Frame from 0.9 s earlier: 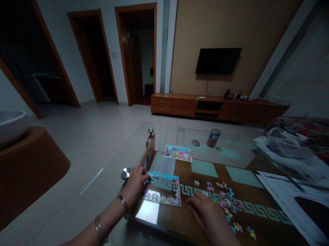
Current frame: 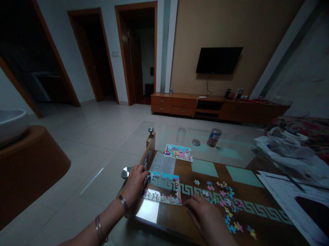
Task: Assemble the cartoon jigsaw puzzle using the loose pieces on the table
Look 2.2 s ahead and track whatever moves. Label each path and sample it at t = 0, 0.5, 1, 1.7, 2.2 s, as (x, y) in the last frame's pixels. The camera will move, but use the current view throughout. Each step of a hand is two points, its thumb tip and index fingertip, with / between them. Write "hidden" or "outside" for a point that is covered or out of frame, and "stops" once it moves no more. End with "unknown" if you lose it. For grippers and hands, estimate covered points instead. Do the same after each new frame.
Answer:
left hand: (145, 179)/(150, 178) (144, 178)/(147, 181) (141, 174)/(148, 165) (140, 175)/(147, 171) (141, 175)/(146, 169)

